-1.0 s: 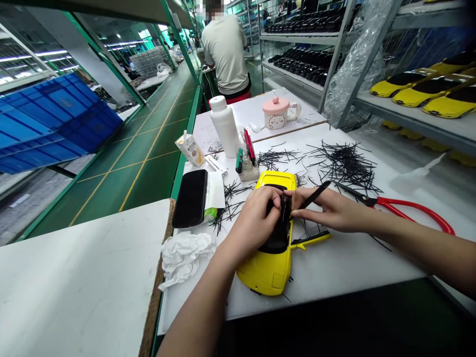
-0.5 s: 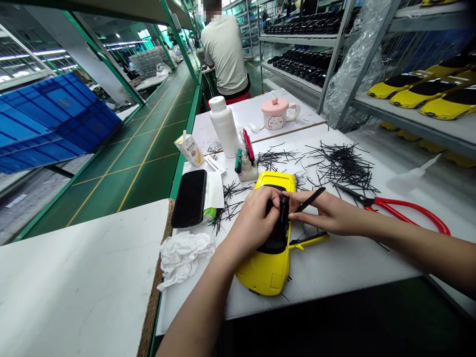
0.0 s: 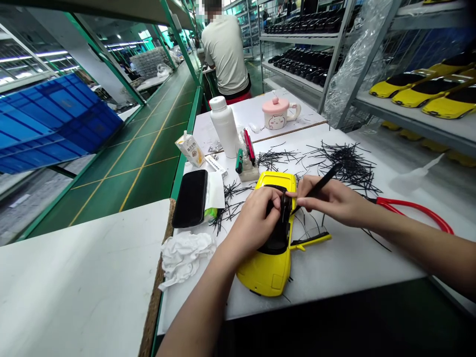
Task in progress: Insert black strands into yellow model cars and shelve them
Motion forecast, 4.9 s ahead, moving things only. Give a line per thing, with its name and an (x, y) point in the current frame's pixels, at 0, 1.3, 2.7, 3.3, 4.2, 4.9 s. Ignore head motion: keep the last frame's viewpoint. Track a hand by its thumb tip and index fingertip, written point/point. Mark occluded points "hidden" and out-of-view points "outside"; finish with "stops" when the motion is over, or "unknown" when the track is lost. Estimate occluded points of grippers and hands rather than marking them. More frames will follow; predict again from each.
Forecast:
black tweezers: (314, 190) (314, 198) (317, 202) (316, 202) (317, 202) (326, 206)
right hand: (296, 207)/(302, 210) (296, 215)/(298, 216) (296, 217)/(297, 218) (296, 217)/(296, 218) (296, 216)/(297, 219) (302, 217)/(303, 221)

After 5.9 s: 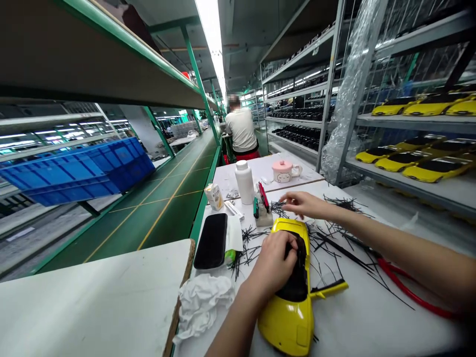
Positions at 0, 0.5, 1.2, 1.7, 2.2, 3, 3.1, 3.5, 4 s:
thin applicator stick: hidden (267, 190) (326, 240) (321, 247) (317, 252) (279, 190) (276, 190) (260, 200) hidden
left hand: (292, 252)/(298, 252) (294, 255)/(304, 251) (295, 248)/(306, 243) (290, 235)/(279, 222) (283, 228)/(273, 222) (265, 234)/(267, 231) (264, 234)/(267, 232) (265, 230)/(268, 235) (267, 224)/(273, 237)
right hand: (284, 211)/(283, 209) (268, 179)/(276, 185) (330, 222)/(337, 232) (324, 231)/(331, 240) (322, 235)/(330, 244) (288, 191)/(296, 196) (280, 190)/(289, 195) (263, 206)/(263, 202) (371, 263)/(362, 255)

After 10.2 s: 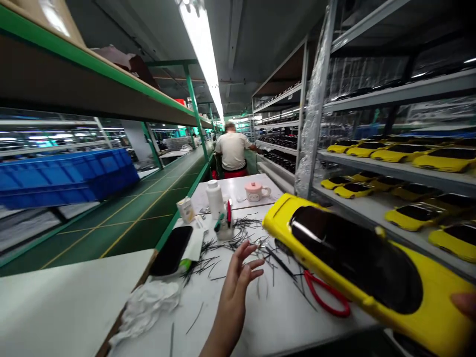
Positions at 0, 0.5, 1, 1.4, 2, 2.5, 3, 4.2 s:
yellow model car: hidden (253, 289) (242, 293) (242, 294) (251, 299) (251, 302) (248, 298) (249, 293)
black tweezers: (280, 262) hidden hidden hidden hidden hidden hidden (293, 270)
left hand: (244, 260)/(244, 243) (204, 313)/(202, 291) (201, 308)/(202, 289) (203, 307)/(205, 286) (202, 311)/(205, 289) (205, 316)/(206, 294) (204, 310)/(206, 291) (205, 306)/(207, 285)

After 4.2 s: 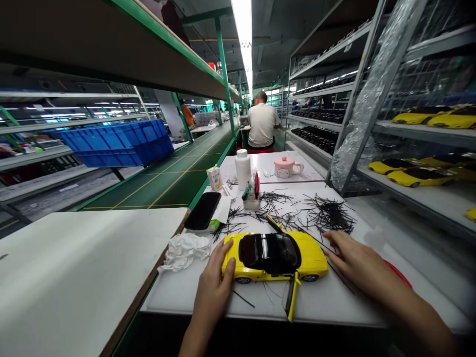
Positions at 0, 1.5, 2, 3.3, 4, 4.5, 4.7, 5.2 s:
yellow model car: (274, 257) (268, 252) (271, 255) (274, 246) stops
black tweezers: (324, 246) (292, 257) (285, 237) (315, 238) stops
left hand: (230, 259)/(232, 242) (229, 246)/(235, 236) (232, 255)/(234, 241) (271, 251)/(274, 243) (279, 243)/(281, 239) (279, 238)/(282, 233) (279, 237)/(283, 235) (280, 240)/(284, 236)
right hand: (328, 253)/(323, 246) (276, 261)/(272, 265) (273, 258)/(274, 255) (308, 217)/(304, 221) (303, 217)/(301, 221) (299, 211)/(301, 217) (303, 214)/(303, 218) (294, 212)/(296, 218)

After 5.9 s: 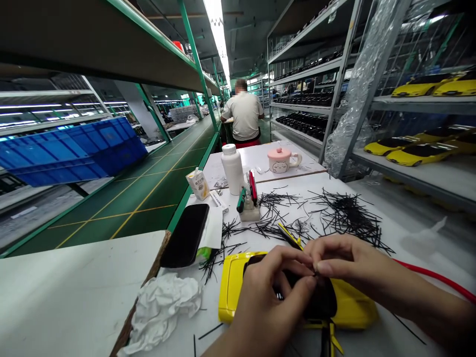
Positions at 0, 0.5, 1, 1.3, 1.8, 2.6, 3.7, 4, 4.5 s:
yellow model car: (299, 294) (300, 293) (299, 294) (298, 300) (313, 316) (305, 308) (296, 297) (295, 292) (295, 300)
thin black strand: (312, 268) (312, 268) (309, 270) (305, 268) (314, 280) (310, 333) hidden hidden hidden
left hand: (316, 281)/(313, 268) (315, 281)/(313, 269) (311, 281)/(310, 269) (309, 284)/(307, 266) (306, 307)/(310, 297) (292, 323)/(291, 325) (293, 315)/(277, 282) (293, 315)/(277, 280) (296, 331)/(297, 305)
right hand: (316, 271)/(315, 275) (314, 273)/(318, 277) (316, 277)/(314, 281) (321, 277)/(315, 285) (329, 286)/(327, 293) (331, 314)/(323, 318) unknown

